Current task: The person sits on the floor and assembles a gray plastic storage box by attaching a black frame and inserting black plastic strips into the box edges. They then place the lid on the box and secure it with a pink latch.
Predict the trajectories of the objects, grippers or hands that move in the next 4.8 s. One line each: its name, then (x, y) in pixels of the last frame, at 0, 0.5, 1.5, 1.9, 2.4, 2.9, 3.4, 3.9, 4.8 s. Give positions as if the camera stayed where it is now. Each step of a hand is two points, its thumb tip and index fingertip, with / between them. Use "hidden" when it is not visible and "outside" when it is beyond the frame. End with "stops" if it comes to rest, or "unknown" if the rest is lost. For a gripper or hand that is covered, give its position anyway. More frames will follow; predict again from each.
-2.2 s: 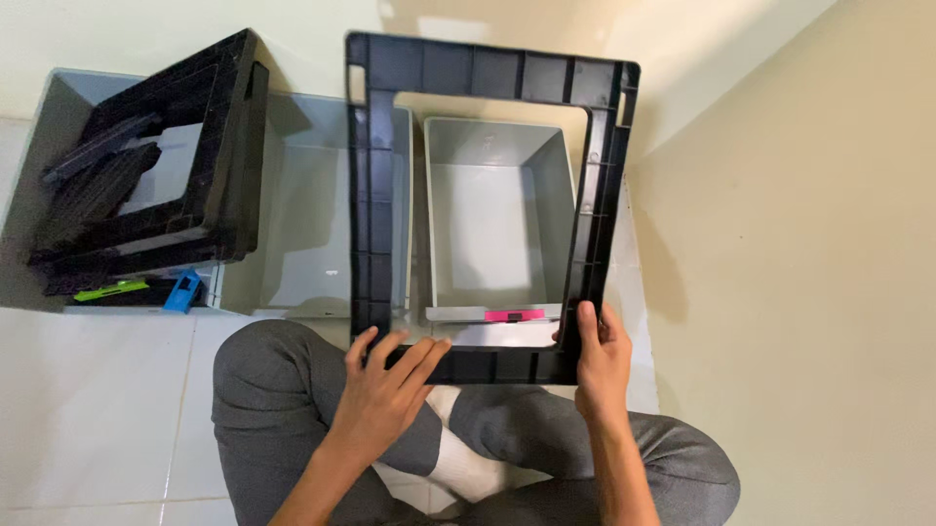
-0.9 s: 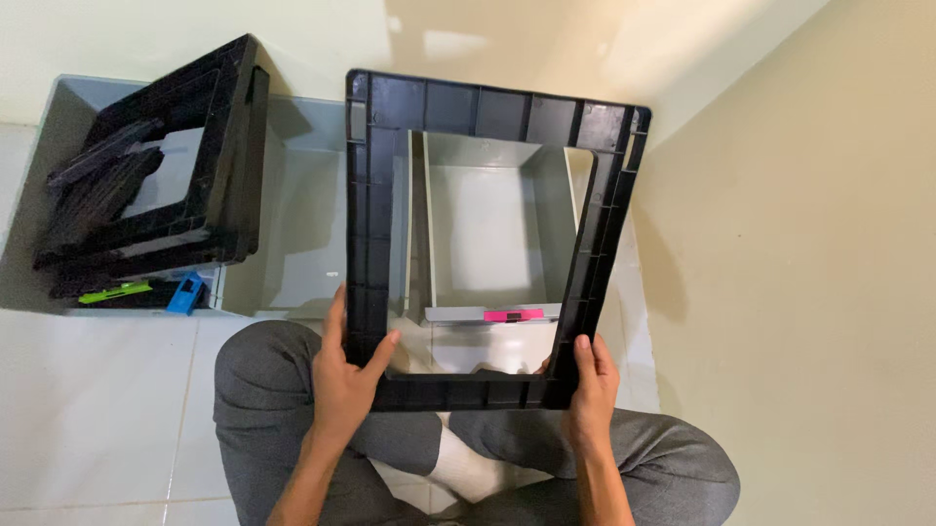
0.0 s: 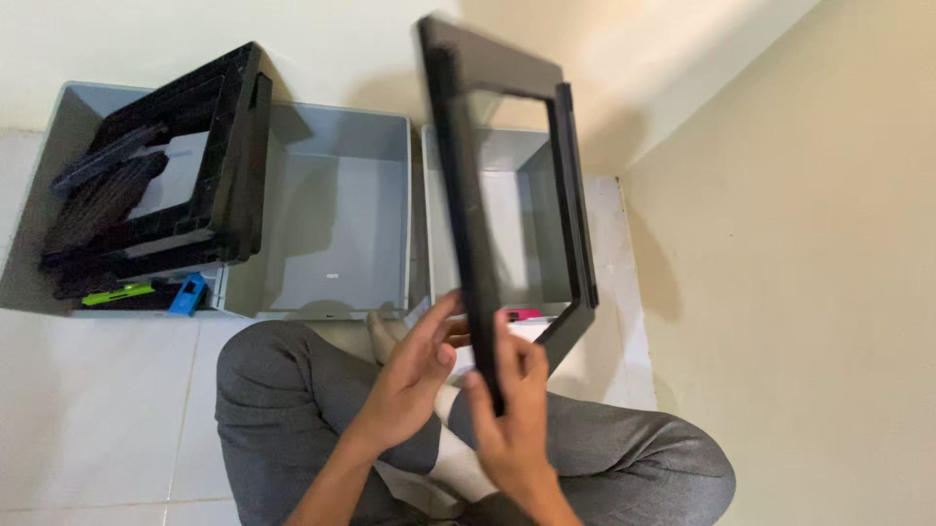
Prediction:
black rectangular plastic frame: (509, 212) (458, 271) (437, 228) (239, 217) (181, 196) (157, 200) (141, 190) stops
gray plastic drawer box: (509, 222) (509, 222) (509, 222) (509, 222) (509, 222) (509, 222) (509, 222) (509, 222) (500, 287)
left hand: (454, 344)/(460, 292) (360, 324)/(371, 292) (334, 347)/(324, 314) (184, 360)/(178, 346) (75, 322)/(95, 301) (81, 306)/(113, 290) (140, 306)/(185, 304) (326, 339)/(332, 348) (457, 326)/(459, 291)
right hand: (470, 378)/(504, 314) (548, 333)/(587, 300) (543, 325)/(558, 301) (330, 390)/(320, 323) (206, 302)/(157, 274) (214, 237)/(162, 202) (256, 242)/(227, 197) (452, 326)/(457, 290) (542, 326)/(532, 289)

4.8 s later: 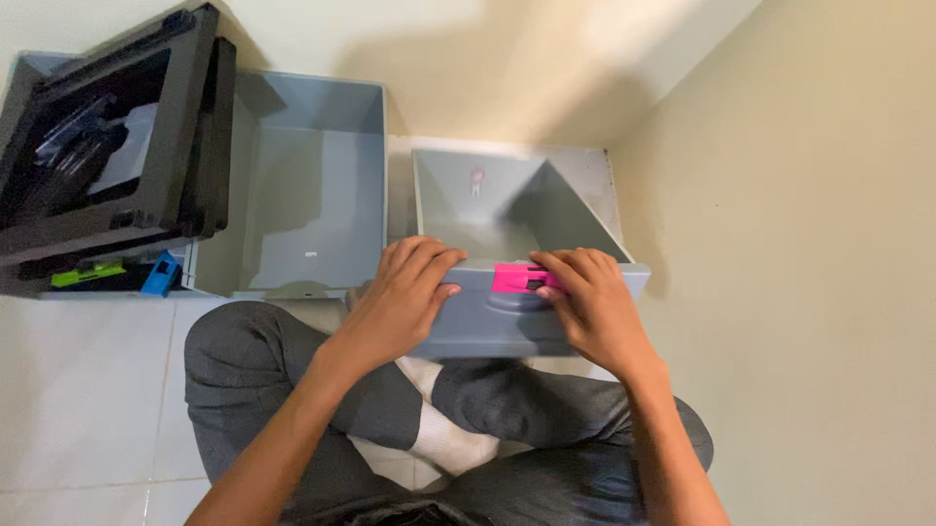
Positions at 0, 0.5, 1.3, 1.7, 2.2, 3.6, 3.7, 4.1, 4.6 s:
gray plastic drawer box: (500, 256) (508, 327) (498, 314) (496, 322) stops
pink plastic latch: (524, 279) (518, 282) (506, 256) (503, 262) (504, 255) (518, 260) stops
left hand: (457, 291)/(460, 256) (448, 281)/(451, 259) (443, 238)/(439, 249) (479, 291)/(476, 246) (486, 283)/(485, 235) (492, 283)/(523, 235) (488, 280)/(524, 235) (505, 282)/(513, 242) (515, 298)/(514, 249)
right hand: (543, 292)/(534, 255) (539, 292)/(533, 259) (522, 277)/(515, 235) (507, 288)/(516, 239) (512, 281)/(520, 230) (538, 287)/(555, 244) (539, 286)/(555, 244) (543, 283)/(557, 245) (537, 292)/(554, 253)

